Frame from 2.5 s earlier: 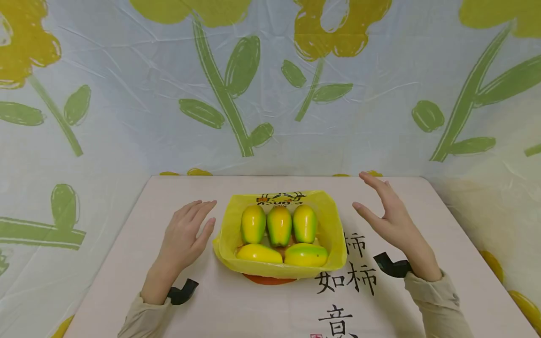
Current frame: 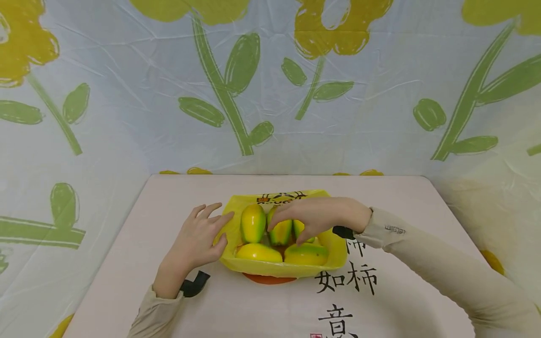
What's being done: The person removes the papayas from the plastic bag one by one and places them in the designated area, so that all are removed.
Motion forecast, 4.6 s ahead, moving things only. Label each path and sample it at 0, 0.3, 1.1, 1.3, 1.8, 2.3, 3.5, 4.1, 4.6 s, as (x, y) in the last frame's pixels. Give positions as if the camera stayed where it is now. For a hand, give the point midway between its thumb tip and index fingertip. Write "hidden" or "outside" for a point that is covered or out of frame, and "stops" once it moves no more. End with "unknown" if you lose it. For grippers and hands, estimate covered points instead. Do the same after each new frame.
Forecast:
yellow-green papaya: (306, 254) (306, 254) (306, 254) (306, 254) (303, 254) (303, 254) (298, 235) (301, 225) (307, 219)
right hand: (283, 240) (286, 250) (300, 260) (300, 261) (301, 260) (303, 260) (300, 233) (303, 223) (311, 216)

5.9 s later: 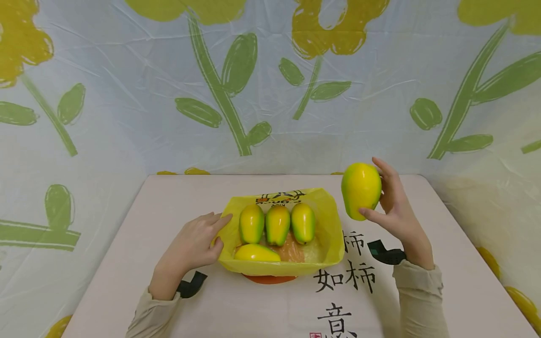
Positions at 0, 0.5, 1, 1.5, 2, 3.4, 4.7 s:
yellow-green papaya: (361, 191) (364, 188) (363, 191) (358, 200) (355, 204) stops
right hand: (369, 187) (371, 182) (367, 185) (362, 193) (360, 198) (357, 201) (363, 191)

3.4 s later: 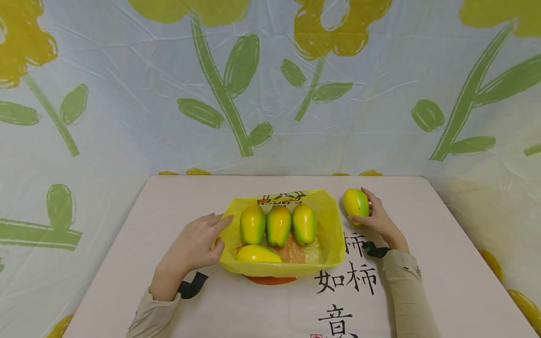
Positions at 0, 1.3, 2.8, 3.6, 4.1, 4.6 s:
right hand: (359, 203) (365, 192) (353, 184) (299, 193) (271, 216) (262, 235)

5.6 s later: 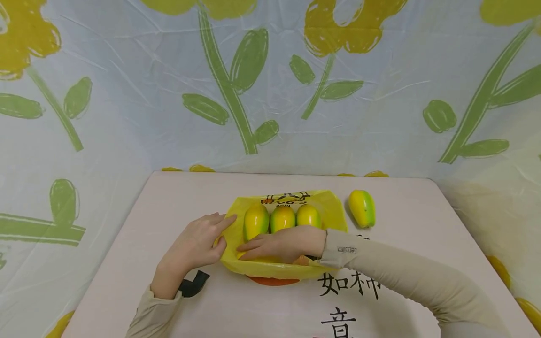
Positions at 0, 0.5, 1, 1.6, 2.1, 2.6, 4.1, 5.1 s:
yellow-green papaya: (260, 257) (260, 256) (259, 253) (264, 243) (273, 233) (285, 228) (363, 194) (393, 185)
right hand: (262, 259) (259, 259) (260, 253) (268, 241) (279, 234) (292, 232) (377, 203) (401, 189)

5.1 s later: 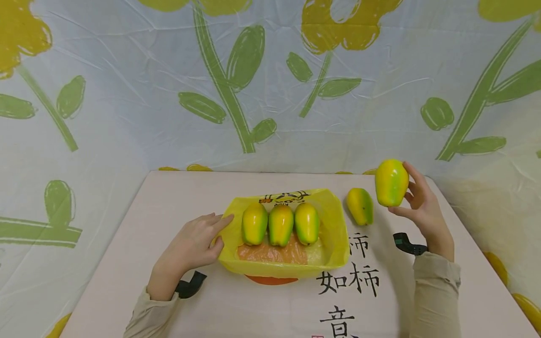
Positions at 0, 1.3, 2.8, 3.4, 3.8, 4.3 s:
yellow-green papaya: (391, 183) (386, 203) stops
right hand: (399, 188) (390, 204) (386, 202) (391, 191) (388, 188) (382, 187)

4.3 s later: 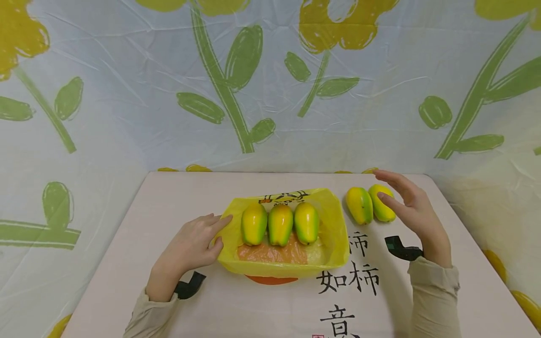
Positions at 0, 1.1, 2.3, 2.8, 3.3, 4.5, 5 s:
right hand: (381, 186) (337, 194) (303, 220) (303, 229) (303, 225) (300, 223) (298, 219)

